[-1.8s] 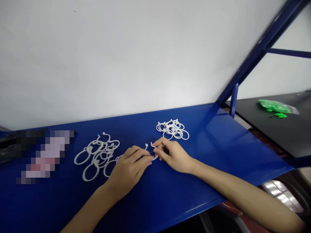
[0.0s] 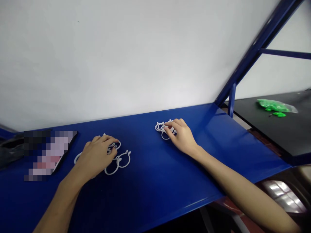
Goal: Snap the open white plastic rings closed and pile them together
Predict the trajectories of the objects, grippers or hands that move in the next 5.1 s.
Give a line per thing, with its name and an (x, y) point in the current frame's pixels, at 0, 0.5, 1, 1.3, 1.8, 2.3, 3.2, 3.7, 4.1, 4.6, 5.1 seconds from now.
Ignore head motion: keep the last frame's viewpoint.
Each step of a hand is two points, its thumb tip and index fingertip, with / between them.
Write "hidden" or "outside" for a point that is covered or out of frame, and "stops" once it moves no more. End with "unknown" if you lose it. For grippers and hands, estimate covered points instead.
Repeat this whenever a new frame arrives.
white plastic snap ring: (114, 145) (137, 140) (149, 150) (149, 155) (164, 135) (181, 129) hidden hidden hidden hidden hidden
white plastic snap ring: (123, 160) (123, 160) hidden hidden hidden (126, 160) (132, 155) (145, 159) (154, 155) (153, 156) (150, 160)
white plastic snap ring: (111, 167) (111, 167) (111, 167) (111, 167) (111, 167) (111, 167) (138, 149) (148, 153) (141, 154) (134, 153) (134, 153)
left hand: (115, 146)/(119, 142) (133, 146)/(136, 146) (145, 150)/(145, 148) (143, 153)/(146, 158) (134, 148)/(136, 146) (130, 152)/(128, 154) (137, 146)/(133, 144) (147, 153)/(144, 148) (139, 152)/(143, 145) (146, 153)/(146, 155) (143, 152)/(145, 160)
right hand: (165, 128)/(164, 126) (151, 153)/(148, 146) (152, 152)/(155, 152) (154, 155)/(151, 158) (164, 133)/(163, 134) (184, 127)/(183, 129) (170, 130)/(172, 132) (152, 153)/(151, 149) (153, 151)/(154, 153) (153, 151)/(155, 154) (153, 161)/(150, 163)

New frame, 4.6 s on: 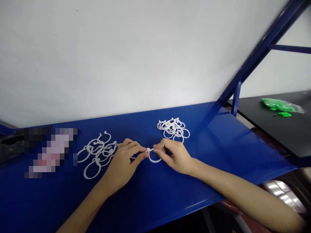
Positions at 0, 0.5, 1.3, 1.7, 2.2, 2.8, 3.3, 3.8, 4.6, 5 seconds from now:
white plastic snap ring: (155, 155) (152, 159) (183, 129) hidden hidden hidden hidden hidden hidden hidden
white plastic snap ring: (136, 154) (136, 154) (136, 154) (139, 153) (151, 159) (151, 156) (155, 144) (172, 121) hidden hidden
left hand: (148, 152)/(147, 154) (145, 151)/(146, 159) (133, 148)/(139, 142) (137, 146)/(137, 147) (147, 152)/(148, 149) (147, 153)/(149, 159) (144, 146)/(145, 140) (113, 142)/(117, 137) (114, 143)/(117, 141) (119, 140)/(119, 141)
right hand: (155, 151)/(157, 153) (155, 160)/(152, 162) (179, 126)/(180, 128) (180, 122)/(181, 124) (153, 161)/(151, 155) (157, 158)/(149, 160) (159, 143)/(155, 145) (171, 120)/(171, 120) (168, 114)/(169, 117) (143, 151)/(143, 150)

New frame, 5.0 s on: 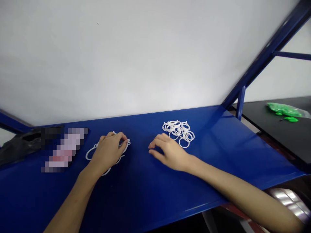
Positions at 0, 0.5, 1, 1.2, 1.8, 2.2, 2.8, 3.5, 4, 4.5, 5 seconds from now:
white plastic snap ring: hidden hidden hidden hidden (150, 145) (155, 137) (149, 151) (155, 142) (186, 127) hidden hidden
white plastic snap ring: hidden hidden hidden (125, 175) (157, 168) (157, 168) (157, 168) (157, 168) (155, 166) (152, 154) (152, 150)
white plastic snap ring: hidden hidden hidden (135, 167) (147, 160) (133, 147) (140, 158) stops
white plastic snap ring: hidden hidden hidden hidden (145, 155) (132, 145) (125, 144) stops
left hand: (127, 140)/(127, 141) (132, 145)/(134, 144) (135, 145)/(136, 146) (143, 147)/(142, 149) (147, 151)/(149, 150) (132, 142)/(136, 144) (146, 146)/(149, 148) (149, 146)/(150, 140) (154, 158)/(153, 162) (152, 148)/(155, 147) (151, 145)/(150, 146)
right hand: (151, 151)/(150, 150) (147, 162)/(146, 158) (148, 162)/(146, 159) (146, 160)/(150, 155) (152, 146)/(154, 148) (157, 135)/(160, 140) (152, 152)/(152, 154) (158, 140)/(155, 140) (184, 123)/(183, 124) (162, 147)/(161, 139) (157, 152)/(154, 150)

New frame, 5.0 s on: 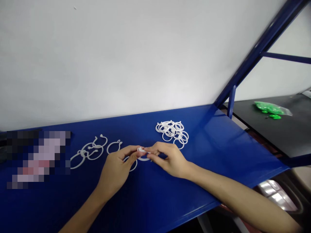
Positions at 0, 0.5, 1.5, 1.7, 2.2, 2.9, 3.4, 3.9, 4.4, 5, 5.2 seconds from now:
white plastic snap ring: (143, 155) (147, 154) (162, 159) (162, 166) (186, 127) (185, 130) (187, 130) (187, 130) (187, 130) hidden hidden
white plastic snap ring: (130, 163) (130, 163) (130, 163) (130, 163) (130, 163) (134, 163) (148, 158) (154, 159) (154, 169) (184, 122) (182, 124)
left hand: (142, 149)/(142, 149) (144, 153)/(146, 148) (151, 161)/(156, 152) (152, 164)/(155, 166) (120, 155)/(128, 147) (135, 154)/(133, 157) (142, 153)/(139, 158) (150, 158)/(151, 163) (149, 164)/(154, 171) (116, 149)/(120, 139) (118, 148)/(121, 140)
right hand: (148, 156)/(145, 154) (151, 154)/(146, 154) (163, 156)/(159, 156) (160, 163)/(156, 163) (185, 124)/(184, 125) (186, 125)/(184, 125) (164, 150)/(162, 139) (160, 160)/(156, 162) (162, 168)/(156, 173) (183, 119)/(183, 120) (180, 121)/(180, 122)

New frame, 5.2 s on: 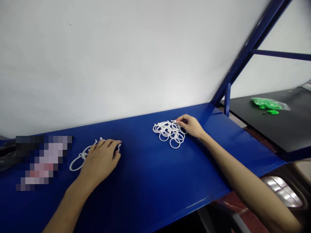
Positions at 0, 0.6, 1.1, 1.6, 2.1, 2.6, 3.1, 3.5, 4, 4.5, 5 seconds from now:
white plastic snap ring: (116, 150) (124, 155) (144, 156) (146, 158) (156, 141) (172, 124) hidden hidden hidden hidden hidden
white plastic snap ring: hidden hidden hidden hidden hidden hidden hidden hidden (131, 148) (130, 151) (131, 155)
tangled bunch of open white rings: (83, 157) (83, 157) (83, 157) (83, 157) (83, 157) (97, 152) (106, 149) (112, 151) (125, 159) (123, 162) (125, 159)
left hand: (117, 150)/(120, 142) (124, 149)/(125, 145) (143, 154)/(141, 152) (145, 156)/(144, 158) (138, 151)/(138, 143) (108, 147)/(108, 143) (116, 145)/(120, 140) (117, 143)/(120, 138) (124, 142)/(126, 141) (126, 145)/(132, 141) (123, 141)/(125, 141)
right hand: (177, 121)/(177, 122) (177, 120)/(176, 120) (153, 161)/(149, 153) (154, 164)/(150, 163) (162, 141)/(160, 140) (172, 124)/(171, 124) (172, 124)/(171, 125) (173, 123)/(173, 124) (136, 155)/(133, 142) (138, 159)/(133, 153) (135, 164)/(133, 149)

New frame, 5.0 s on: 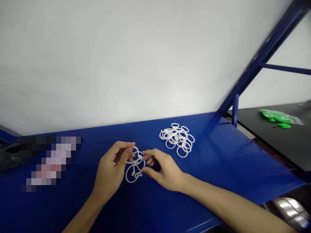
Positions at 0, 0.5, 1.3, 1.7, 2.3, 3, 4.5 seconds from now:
white plastic snap ring: (139, 162) (143, 160) (147, 163) (149, 169) (148, 170) (183, 131) hidden
tangled bunch of open white rings: (134, 166) (136, 166) (138, 165) (136, 161) (136, 161) (137, 170) (142, 170)
left hand: (132, 147)/(133, 146) (139, 150)/(134, 157) (143, 156)/(143, 152) (143, 161)/(147, 159) (143, 164)/(148, 164) (135, 157)/(142, 154) (138, 155)/(147, 157)
right hand: (142, 171)/(141, 155) (151, 154)/(150, 150) (151, 159)/(147, 161) (155, 167)/(149, 171) (154, 170)/(147, 174) (180, 130)/(179, 129) (146, 167)/(147, 157)

